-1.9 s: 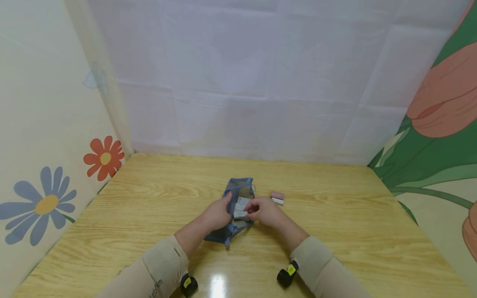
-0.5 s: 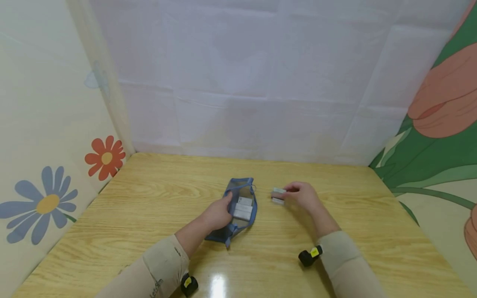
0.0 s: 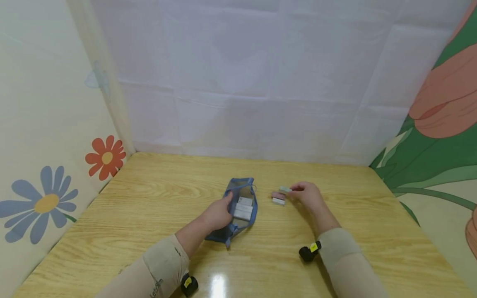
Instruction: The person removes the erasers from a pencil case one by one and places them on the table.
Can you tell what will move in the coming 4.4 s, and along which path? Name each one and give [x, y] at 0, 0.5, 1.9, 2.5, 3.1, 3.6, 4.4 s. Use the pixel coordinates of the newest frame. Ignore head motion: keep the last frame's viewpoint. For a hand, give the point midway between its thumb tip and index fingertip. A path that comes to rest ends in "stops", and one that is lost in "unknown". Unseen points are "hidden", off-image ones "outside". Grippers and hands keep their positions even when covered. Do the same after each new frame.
right hand: [281, 192] [279, 192] [268, 191] [248, 199] [244, 200] stops

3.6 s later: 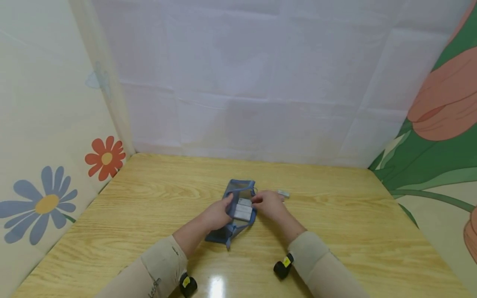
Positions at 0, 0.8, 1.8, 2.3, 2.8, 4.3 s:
small grey-white eraser: [245, 202] [245, 201] [250, 199] [270, 194] [285, 192] [297, 196]
right hand: [243, 204] [242, 203] [247, 202] [268, 195] [283, 194] [295, 198]

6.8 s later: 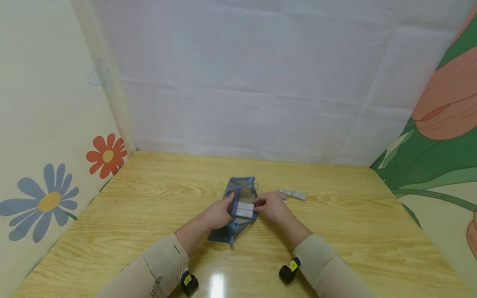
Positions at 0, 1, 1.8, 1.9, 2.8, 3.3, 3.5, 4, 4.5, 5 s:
long white eraser: [245, 206] [248, 205] [270, 193] [275, 192] [298, 197] [299, 201] stops
right hand: [245, 207] [247, 206] [271, 195] [275, 194] [300, 200] [300, 204] [300, 204] [298, 205] [299, 200] [283, 195]

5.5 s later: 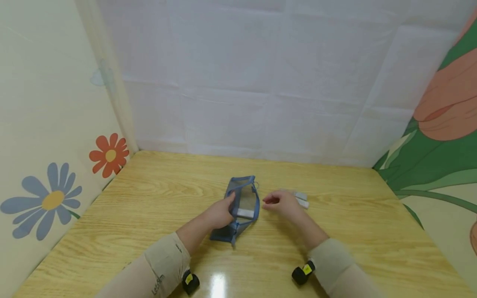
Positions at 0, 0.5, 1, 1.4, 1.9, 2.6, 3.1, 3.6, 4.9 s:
long white eraser: [245, 213] [245, 213] [246, 214] [245, 214] [248, 213] [272, 201] [291, 198] [298, 203] [298, 211]
right hand: [255, 204] [245, 212] [243, 215] [243, 217] [247, 214] [273, 204] [293, 201] [301, 207] [299, 212]

